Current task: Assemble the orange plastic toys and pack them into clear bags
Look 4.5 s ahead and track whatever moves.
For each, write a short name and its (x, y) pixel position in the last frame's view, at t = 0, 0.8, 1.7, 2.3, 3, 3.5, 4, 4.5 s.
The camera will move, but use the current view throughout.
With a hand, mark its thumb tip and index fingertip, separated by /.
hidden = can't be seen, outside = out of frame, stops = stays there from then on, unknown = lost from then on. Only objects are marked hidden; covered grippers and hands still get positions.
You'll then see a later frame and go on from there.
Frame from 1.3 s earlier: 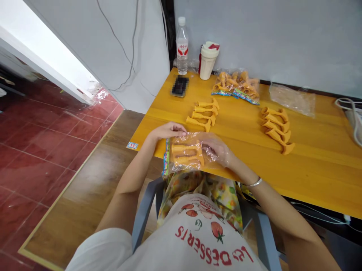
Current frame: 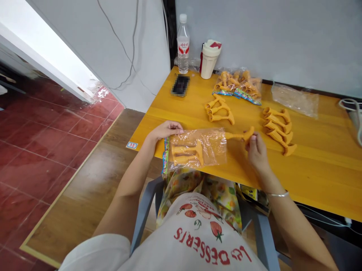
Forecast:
clear plastic bag with colorful header: (195, 149) (196, 150) (188, 151) (190, 147) (193, 147) (193, 149) (192, 152) (192, 160)
orange plastic toy hammer: (188, 159) (188, 159) (185, 159) (183, 156) (183, 156) (185, 156) (184, 158) (186, 168)
orange plastic toy hammer: (239, 135) (221, 144) (192, 143) (184, 141) (184, 141) hidden hidden hidden
orange plastic toy hammer: (222, 117) (222, 117) (222, 117) (222, 117) (245, 123) (245, 147) (208, 150) (192, 162)
left hand: (184, 133)/(182, 133) (185, 133)/(183, 133) (200, 135)/(198, 135) (206, 130)/(202, 127) (207, 129)/(212, 129) (220, 150)/(221, 152) (224, 156)/(225, 156) (220, 153)/(220, 152)
right hand: (250, 136)/(242, 134) (235, 141)/(233, 147) (207, 139)/(208, 147) (209, 137)/(214, 143) (245, 120)/(252, 108) (253, 147)/(254, 140) (216, 151)/(217, 144) (205, 160)/(200, 156)

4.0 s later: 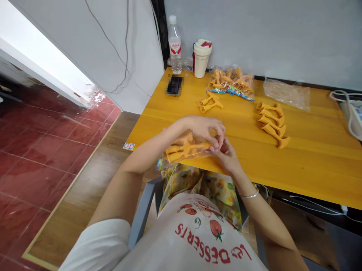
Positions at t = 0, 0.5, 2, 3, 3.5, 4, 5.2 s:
clear plastic bag with colorful header: (187, 148) (187, 156) (194, 153) (198, 155) (229, 106) (211, 131) (223, 133)
orange plastic toy hammer: (180, 156) (183, 165) hidden hidden hidden hidden hidden
orange plastic toy hammer: (203, 146) (187, 158) hidden hidden hidden hidden hidden
orange plastic toy hammer: (212, 106) (212, 106) (205, 142) hidden hidden hidden hidden
left hand: (218, 150)/(219, 150) (214, 148)/(214, 147) (223, 133)/(223, 133) (204, 123)/(198, 126) (213, 96)/(208, 100) (192, 154)/(194, 154) (209, 141)/(220, 131)
right hand: (210, 146)/(212, 140) (200, 156)/(195, 152) (214, 134)/(213, 126) (218, 136)/(222, 139) (248, 111)/(245, 112) (221, 160)/(216, 156) (242, 132)/(231, 136)

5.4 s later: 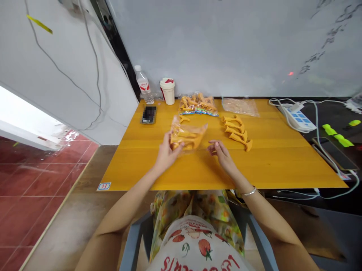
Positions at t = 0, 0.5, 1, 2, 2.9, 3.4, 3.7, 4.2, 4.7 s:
clear plastic bag with colorful header: (188, 136) (217, 94) (214, 99) (217, 102) stops
clear plastic bag with colorful header: (240, 107) (240, 107) (240, 107) hidden (184, 141) (184, 159) (187, 159) (170, 163) (163, 160)
left hand: (182, 144)/(177, 132) (214, 96)/(215, 92) (226, 99)/(226, 98) (193, 136)/(192, 132) (148, 121)/(156, 123) (136, 119)/(147, 121) (180, 133)/(180, 132) (184, 158)/(175, 146) (176, 151)/(170, 140)
right hand: (215, 144)/(209, 145) (212, 153)/(209, 156) (210, 158)/(207, 160) unknown

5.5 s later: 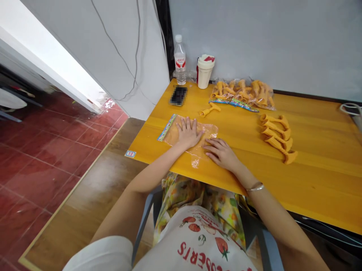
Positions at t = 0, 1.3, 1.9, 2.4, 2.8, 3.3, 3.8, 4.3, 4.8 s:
orange plastic toy hammer: (210, 110) (230, 142) (231, 141) (234, 144) (235, 150) (238, 140) (235, 136) stops
orange plastic toy hammer: (282, 150) (282, 150) (282, 150) (268, 145) (268, 147) (266, 151) (232, 148) (232, 143) (232, 141)
orange plastic toy hammer: (278, 139) (278, 139) (268, 135) (258, 131) (231, 127) stops
orange plastic toy hammer: (277, 129) (277, 129) (268, 126) (256, 122) (231, 119) stops
orange plastic toy hammer: (274, 120) (274, 120) (269, 119) (257, 116) (232, 113) stops
right hand: (207, 153)/(203, 147) (242, 143)/(239, 133) (268, 124)/(268, 117) (256, 122)/(257, 115) (230, 116)/(230, 110) (270, 157)/(269, 150) (237, 151)/(235, 148) (239, 149)/(238, 141) (237, 147)/(237, 139)

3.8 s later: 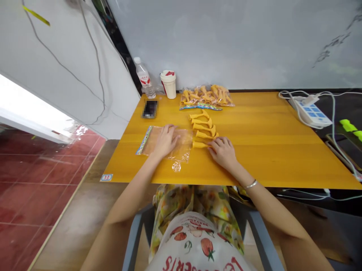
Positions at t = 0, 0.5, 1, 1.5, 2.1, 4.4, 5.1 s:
clear plastic bag with colorful header: (166, 144) (165, 145) (160, 143) (159, 142) (159, 140) (176, 152) (178, 155)
orange plastic toy hammer: (204, 145) (202, 140) (201, 139) (189, 138) (187, 137) (164, 155) (167, 160)
left hand: (178, 136)/(177, 126) (174, 140)/(171, 129) (167, 131)/(162, 123) (186, 145)/(186, 133) (184, 142)/(183, 134) (180, 135)/(181, 135) (174, 140)/(174, 141)
right hand: (210, 147)/(208, 145) (211, 145)/(209, 138) (209, 143)/(207, 136) (197, 141)/(192, 136) (201, 135)/(199, 127) (174, 152)/(175, 148) (212, 139)/(212, 138)

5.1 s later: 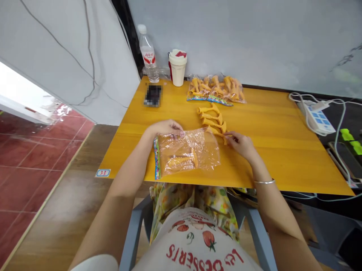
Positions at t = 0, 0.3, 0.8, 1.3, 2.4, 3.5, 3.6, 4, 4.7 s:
clear plastic bag with colorful header: (187, 153) (187, 152) (187, 152) (183, 151) (180, 152) (181, 151) (180, 150) (182, 151) (188, 152)
orange plastic toy hammer: (218, 133) (218, 137) (209, 143) (180, 148) (177, 149) stops
orange plastic toy hammer: (214, 124) (214, 124) (214, 124) (214, 124) (214, 122) (213, 126) (213, 127) (220, 122) (228, 140)
right hand: (224, 138)/(222, 137) (224, 141)/(223, 136) (220, 147)/(218, 141) (194, 146)/(190, 141) (223, 126)/(219, 122) (219, 131)/(219, 127) (220, 131)/(219, 128) (226, 128)/(225, 124) (234, 144)/(235, 139)

